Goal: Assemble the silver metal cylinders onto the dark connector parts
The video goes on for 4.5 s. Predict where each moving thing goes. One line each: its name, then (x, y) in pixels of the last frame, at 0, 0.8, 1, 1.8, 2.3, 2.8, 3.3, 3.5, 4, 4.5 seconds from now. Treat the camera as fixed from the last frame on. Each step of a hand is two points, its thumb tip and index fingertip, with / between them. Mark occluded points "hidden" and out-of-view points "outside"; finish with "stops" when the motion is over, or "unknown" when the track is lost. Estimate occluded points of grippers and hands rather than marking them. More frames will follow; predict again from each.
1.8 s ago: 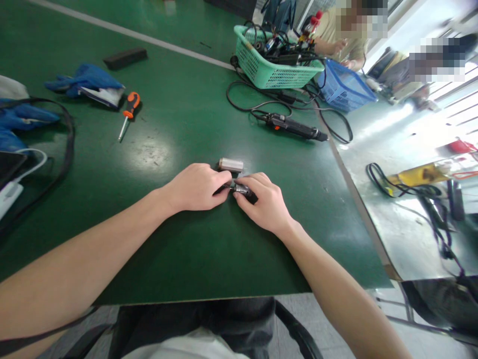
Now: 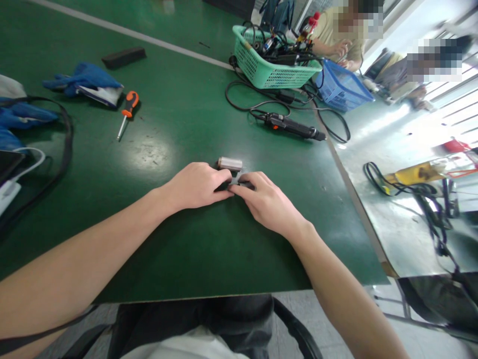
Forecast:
short silver metal cylinder: (241, 183) (315, 177) stops
long silver metal cylinder: (230, 164) (230, 164) (230, 164) (237, 178) stops
slim dark metal piece: (223, 185) (221, 180) (214, 177) (218, 179) stops
left hand: (230, 192)/(224, 184) (221, 182)/(222, 180) (214, 175)/(218, 168) (220, 179)/(219, 175) (223, 179)/(220, 176) stops
right hand: (248, 195)/(230, 190) (303, 165)/(304, 150) (244, 168)/(242, 149) (232, 185)/(228, 171) stops

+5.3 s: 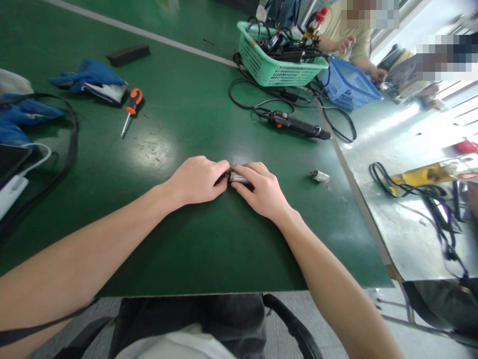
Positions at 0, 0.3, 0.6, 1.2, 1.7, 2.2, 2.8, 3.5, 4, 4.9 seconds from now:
long silver metal cylinder: (240, 177) (240, 178) (240, 177) (240, 178) (240, 178) (240, 177) (240, 178) (239, 177) (240, 177) (303, 155)
right hand: (235, 183)/(229, 170) (236, 183)/(230, 170) (235, 183)/(230, 170) (235, 184)/(230, 170) (235, 184)/(230, 170) (235, 184)/(230, 171) (236, 183)/(229, 171) (235, 184)/(229, 171) (236, 183)/(230, 169) (305, 155)/(294, 148)

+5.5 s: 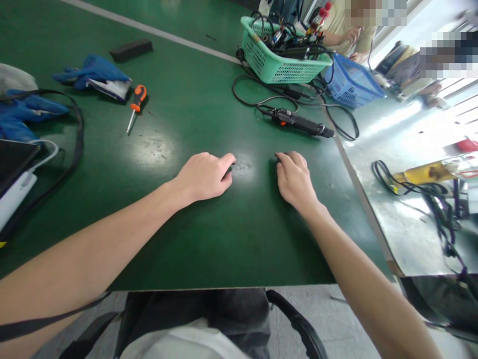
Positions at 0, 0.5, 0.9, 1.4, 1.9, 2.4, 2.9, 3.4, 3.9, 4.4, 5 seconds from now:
short silver metal cylinder: (296, 171) (268, 168) (243, 166) (252, 171) (251, 178) stops
long silver metal cylinder: (288, 152) (265, 153) (242, 153) (250, 155) stops
slim dark metal piece: (228, 172) (226, 162) hidden hidden hidden hidden (230, 180) stops
left hand: (227, 172)/(230, 164) (223, 164)/(224, 156) (224, 166)/(232, 148) (228, 167)/(238, 150) (226, 166)/(238, 150) (226, 167)/(237, 150) (234, 183)/(233, 178) (235, 184)/(229, 182) stops
right hand: (280, 165)/(272, 155) (234, 164)/(226, 147) (242, 174)/(242, 161) (250, 176)/(245, 168) (244, 186)/(240, 173) (244, 184)/(240, 176) (246, 186)/(241, 177) stops

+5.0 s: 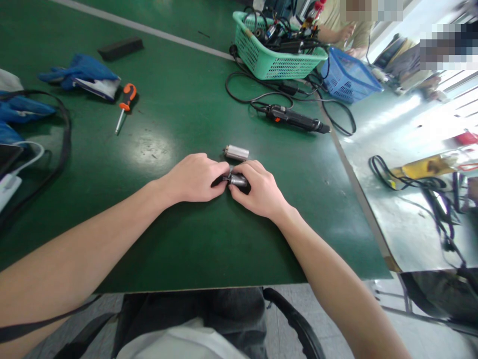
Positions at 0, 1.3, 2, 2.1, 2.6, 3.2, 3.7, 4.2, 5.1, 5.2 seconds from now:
right hand: (234, 186)/(231, 178) (236, 186)/(232, 178) (236, 185)/(233, 177) (236, 186)/(233, 177) (236, 186)/(234, 177) (236, 185)/(233, 177) (236, 185)/(233, 177) (236, 185)/(232, 176) (235, 185)/(220, 178) (238, 184)/(221, 179)

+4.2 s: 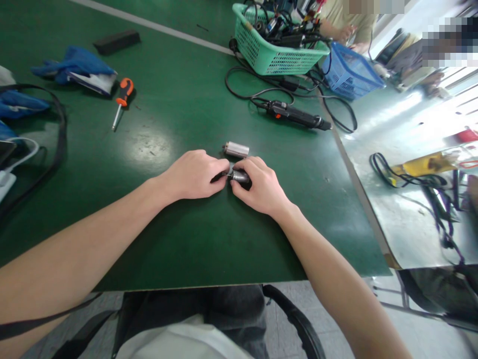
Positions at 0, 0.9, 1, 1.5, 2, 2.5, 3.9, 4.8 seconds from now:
short silver metal cylinder: (240, 176) (238, 171) (238, 171) (321, 170) (325, 168) (332, 167) stops
long silver metal cylinder: (237, 150) (237, 150) (237, 150) (237, 150) (237, 150) (237, 175) (240, 177) (241, 176)
left hand: (225, 177)/(219, 179) (225, 176)/(220, 174) (225, 177)/(221, 172) (220, 175)/(221, 171) (218, 174)/(218, 172) (219, 173)/(221, 165) (225, 177)/(223, 172) (224, 176)/(222, 173)
right hand: (236, 182)/(232, 173) (235, 182)/(220, 175) (238, 181)/(221, 176) (321, 173)/(311, 164) (291, 158)/(290, 141) (228, 178)/(224, 171) (232, 183)/(228, 169) (233, 183)/(228, 170)

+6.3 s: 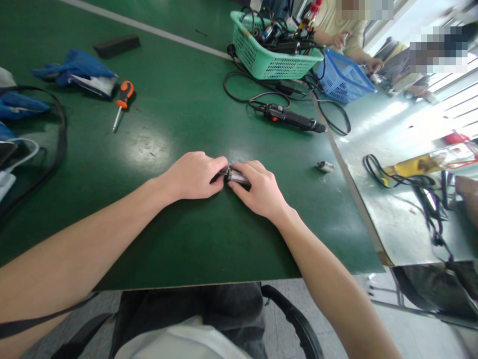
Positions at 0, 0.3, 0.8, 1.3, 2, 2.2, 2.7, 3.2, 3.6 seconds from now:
short silver metal cylinder: (326, 167) (326, 167) (326, 167) (326, 167) (326, 167) (326, 167) (320, 163) (317, 161) (245, 158)
long silver metal cylinder: (238, 177) (238, 177) (238, 177) (239, 177) (239, 177) (239, 176) (275, 144) (322, 158) (250, 155)
right hand: (232, 183)/(228, 171) (232, 183)/(229, 171) (232, 183)/(228, 171) (232, 183)/(228, 171) (232, 183)/(228, 171) (234, 183)/(226, 168) (276, 149)/(268, 144) (315, 161)/(314, 154) (246, 158)/(240, 151)

